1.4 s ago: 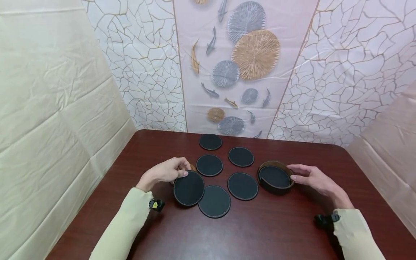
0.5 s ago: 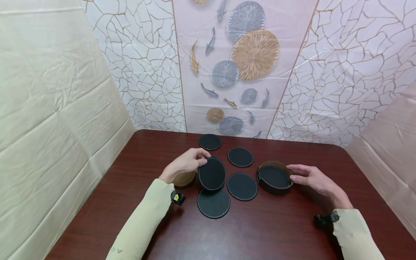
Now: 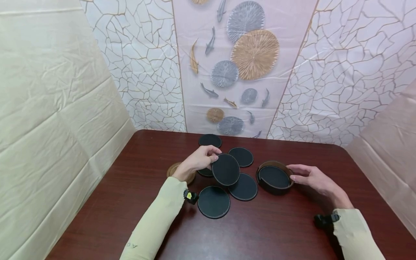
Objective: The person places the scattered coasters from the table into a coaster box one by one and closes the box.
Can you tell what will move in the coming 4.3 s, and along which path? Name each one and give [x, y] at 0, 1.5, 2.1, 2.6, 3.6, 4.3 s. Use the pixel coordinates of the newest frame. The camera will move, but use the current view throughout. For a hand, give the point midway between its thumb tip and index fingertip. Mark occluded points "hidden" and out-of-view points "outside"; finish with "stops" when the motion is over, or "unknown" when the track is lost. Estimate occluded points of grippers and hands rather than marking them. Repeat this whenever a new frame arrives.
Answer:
round black coaster: [226, 170] [250, 164] [261, 164] [266, 167] [275, 174] [274, 177]
left hand: [223, 155] [243, 153] [253, 155] [258, 158] [266, 166] [265, 164]

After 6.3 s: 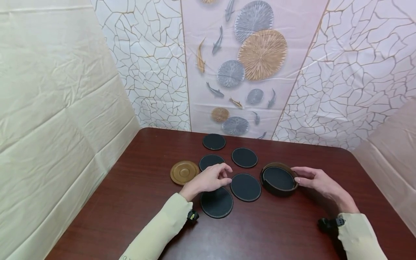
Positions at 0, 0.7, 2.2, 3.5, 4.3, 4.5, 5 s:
round black coaster: [216, 202] [216, 202] [216, 202] [217, 194] [235, 178] [237, 173] [245, 167]
left hand: [235, 176] [229, 181] [220, 191] [221, 176] [234, 164] [236, 160] [240, 156]

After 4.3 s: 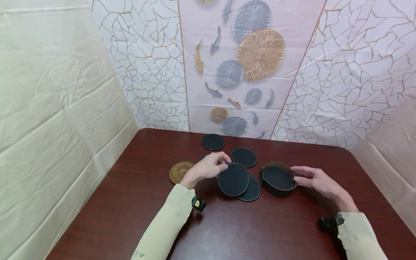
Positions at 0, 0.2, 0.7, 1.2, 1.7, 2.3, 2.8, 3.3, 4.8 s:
round black coaster: [233, 179] [236, 174] [243, 168] [251, 168] [259, 168] [268, 166] [272, 168] [277, 170] [279, 177]
left hand: [233, 165] [235, 160] [239, 156] [245, 157] [251, 158] [259, 158] [262, 162] [266, 164] [267, 169]

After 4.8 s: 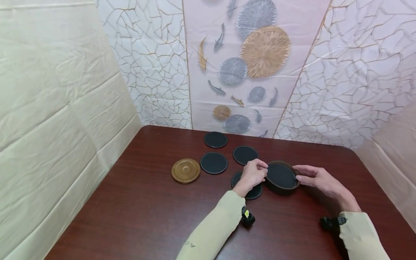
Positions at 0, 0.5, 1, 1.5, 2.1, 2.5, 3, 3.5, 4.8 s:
left hand: [270, 168] [267, 163] [258, 161] [248, 158] [226, 147] [219, 145] [217, 152] [216, 155] [219, 161]

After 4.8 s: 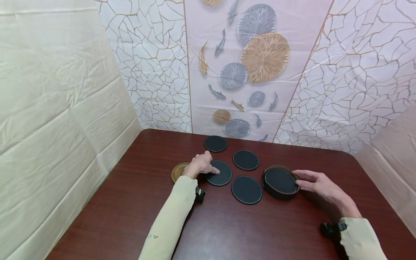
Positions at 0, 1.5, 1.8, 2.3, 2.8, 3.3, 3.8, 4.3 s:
round black coaster: [218, 173] [221, 169] [223, 168] [231, 166] [245, 164] [256, 164] [265, 168] [268, 171]
left hand: [219, 164] [222, 154] [224, 152] [231, 151] [242, 150] [250, 151] [258, 156] [261, 160]

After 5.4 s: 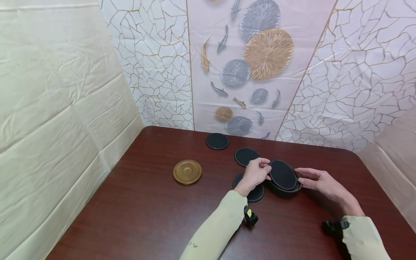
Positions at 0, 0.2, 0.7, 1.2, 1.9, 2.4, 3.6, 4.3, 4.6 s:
left hand: [274, 164] [275, 166] [272, 166] [267, 165] [255, 168] [250, 173] [249, 178] [248, 179] [249, 175]

